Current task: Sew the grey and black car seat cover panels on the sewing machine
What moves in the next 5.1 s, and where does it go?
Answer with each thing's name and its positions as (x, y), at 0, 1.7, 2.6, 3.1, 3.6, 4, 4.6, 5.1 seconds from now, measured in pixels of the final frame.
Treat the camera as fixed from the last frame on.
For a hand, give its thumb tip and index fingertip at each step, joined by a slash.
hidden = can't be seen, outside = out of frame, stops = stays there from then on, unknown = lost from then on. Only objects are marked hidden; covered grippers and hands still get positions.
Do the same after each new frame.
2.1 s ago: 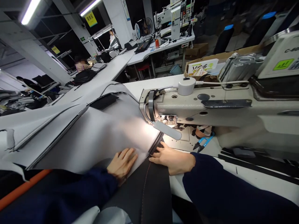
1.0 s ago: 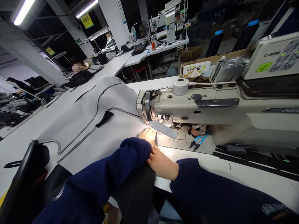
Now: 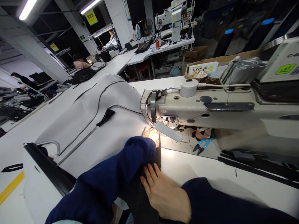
grey and black car seat cover: (105, 133) (106, 138) (111, 127) (111, 127) (100, 133) (108, 133) stops
left hand: (157, 139)/(158, 135) (155, 159)/(156, 150) (156, 139)/(156, 139) (130, 158)/(138, 148) (142, 154)/(143, 160) (147, 170)/(153, 161) (158, 143)/(157, 136) (149, 180)/(157, 157)
right hand: (151, 195)/(143, 177) (148, 190)/(147, 188) (151, 163)/(149, 162) (154, 163)/(143, 150) (149, 158)/(153, 156) (152, 165)/(151, 162) (155, 164)/(153, 159) (149, 184)/(147, 176)

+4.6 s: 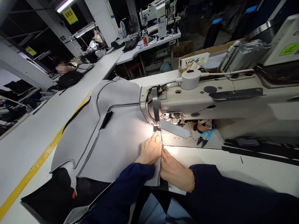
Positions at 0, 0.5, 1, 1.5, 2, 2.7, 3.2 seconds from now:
grey and black car seat cover: (107, 140) (106, 140) (107, 140) (108, 134) (108, 134) (110, 126) (111, 119)
left hand: (161, 142)/(159, 135) (158, 184)/(163, 158) (156, 168)/(163, 160) (154, 158)/(162, 153) (153, 165)/(161, 162) (152, 148)/(156, 150) (151, 138)/(157, 138)
right hand: (161, 164)/(158, 159) (158, 186)/(154, 179) (161, 183)/(155, 170) (155, 175)/(152, 164) (145, 191)/(148, 173) (145, 168)/(147, 155) (148, 151)/(147, 145)

